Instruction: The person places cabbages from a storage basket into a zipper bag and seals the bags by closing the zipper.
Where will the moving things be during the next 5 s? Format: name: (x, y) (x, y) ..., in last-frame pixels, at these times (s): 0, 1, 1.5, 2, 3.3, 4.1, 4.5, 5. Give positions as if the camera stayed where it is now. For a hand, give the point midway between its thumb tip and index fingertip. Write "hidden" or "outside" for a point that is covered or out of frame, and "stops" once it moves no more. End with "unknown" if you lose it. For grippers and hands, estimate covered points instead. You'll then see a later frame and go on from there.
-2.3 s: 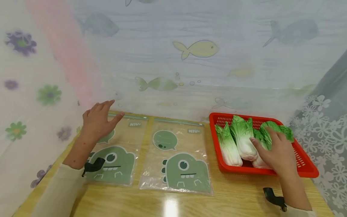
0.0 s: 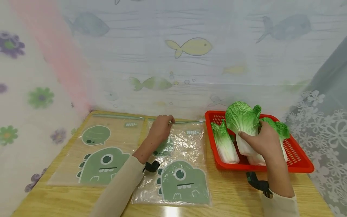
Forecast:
clear zipper bag with green dinosaur print: (173, 162) (174, 155) (178, 165) (171, 160) (162, 152) (185, 156) stops
green and white cabbage: (244, 128) (244, 107) (236, 102) (199, 118) (182, 125) (179, 131) (184, 137) (187, 140)
left hand: (172, 124) (180, 121) (192, 127) (174, 116) (162, 112) (162, 123) (166, 127) (167, 124)
right hand: (247, 126) (238, 117) (218, 115) (189, 126) (187, 129) (184, 136) (188, 139) (191, 144)

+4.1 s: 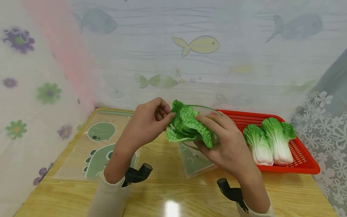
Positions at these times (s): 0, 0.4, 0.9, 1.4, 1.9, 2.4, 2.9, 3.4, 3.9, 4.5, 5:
clear zipper bag with green dinosaur print: (195, 151) (195, 155) (196, 152) (185, 154) (187, 151) (177, 148) (175, 147) (177, 144) (174, 143) (175, 147) (175, 148)
green and white cabbage: (190, 125) (194, 132) (197, 136) (196, 136) (198, 141) (189, 141) (176, 152) (176, 150) (174, 150) stops
green and white cabbage: (234, 143) (234, 143) (234, 143) (234, 143) (234, 143) (234, 143) (234, 143) (230, 142) (233, 137) (236, 117) (230, 116)
left hand: (172, 117) (176, 121) (178, 118) (189, 123) (191, 124) (184, 114) (175, 106) (173, 105) (174, 106) (175, 110) (176, 112)
right hand: (194, 131) (198, 134) (200, 140) (203, 137) (201, 140) (190, 135) (225, 126) (229, 145) (233, 140) (234, 126) (215, 127)

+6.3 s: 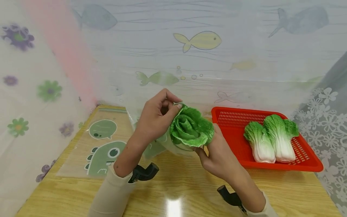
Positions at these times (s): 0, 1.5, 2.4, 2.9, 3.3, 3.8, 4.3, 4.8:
clear zipper bag with green dinosaur print: (165, 140) (171, 149) (167, 143) (177, 150) (171, 149) (175, 135) (184, 139) (181, 131)
green and white cabbage: hidden hidden hidden hidden hidden (173, 141) (185, 146) (181, 141)
green and white cabbage: (190, 128) (194, 138) (188, 145) (189, 143) (187, 146) (181, 117) (181, 120) (177, 116)
left hand: (179, 105) (191, 118) (197, 124) (190, 111) (194, 113) (155, 93) (145, 107) (143, 104)
right hand: (190, 138) (197, 141) (192, 135) (196, 135) (192, 137) (215, 131) (229, 116) (224, 112)

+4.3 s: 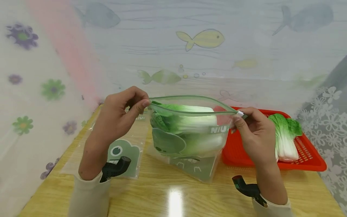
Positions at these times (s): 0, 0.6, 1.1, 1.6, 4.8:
clear zipper bag with green dinosaur print: (188, 137) (184, 129) (185, 135) (186, 128) (190, 131)

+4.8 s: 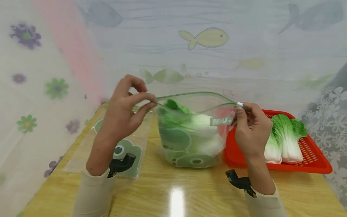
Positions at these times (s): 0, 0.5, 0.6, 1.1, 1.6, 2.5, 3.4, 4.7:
clear zipper bag with green dinosaur print: (192, 131) (189, 126) (188, 126) (188, 127) (194, 144) (191, 152) (199, 141) (202, 140)
green and white cabbage: (193, 148) (187, 143) (187, 143) (187, 142) (198, 163) (196, 168) (199, 156) (209, 160)
green and white cabbage: (189, 121) (183, 118) (182, 118) (183, 118) (186, 131) (180, 142) (190, 130) (199, 126)
right hand: (233, 107) (236, 106) (235, 107) (239, 106) (236, 111) (221, 121) (243, 112) (245, 109)

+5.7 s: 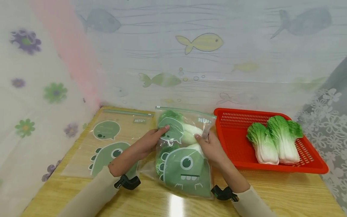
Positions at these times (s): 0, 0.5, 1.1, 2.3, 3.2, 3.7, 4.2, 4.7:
clear zipper bag with green dinosaur print: (110, 143) (110, 143) (110, 143) (109, 144) (108, 145) (107, 146) (102, 149) (103, 150)
green and white cabbage: (182, 158) (182, 153) (183, 148) (185, 146) stops
green and white cabbage: (263, 144) (263, 144) (263, 144) (263, 144) (262, 143) (262, 143) (261, 142) (257, 139)
left hand: (166, 130) (162, 130) (162, 125) (132, 116) (127, 114) (128, 117) (125, 118) (122, 118)
right hand: (196, 133) (202, 128) (204, 131) (235, 129) (262, 147) (263, 147) (260, 147) (257, 146)

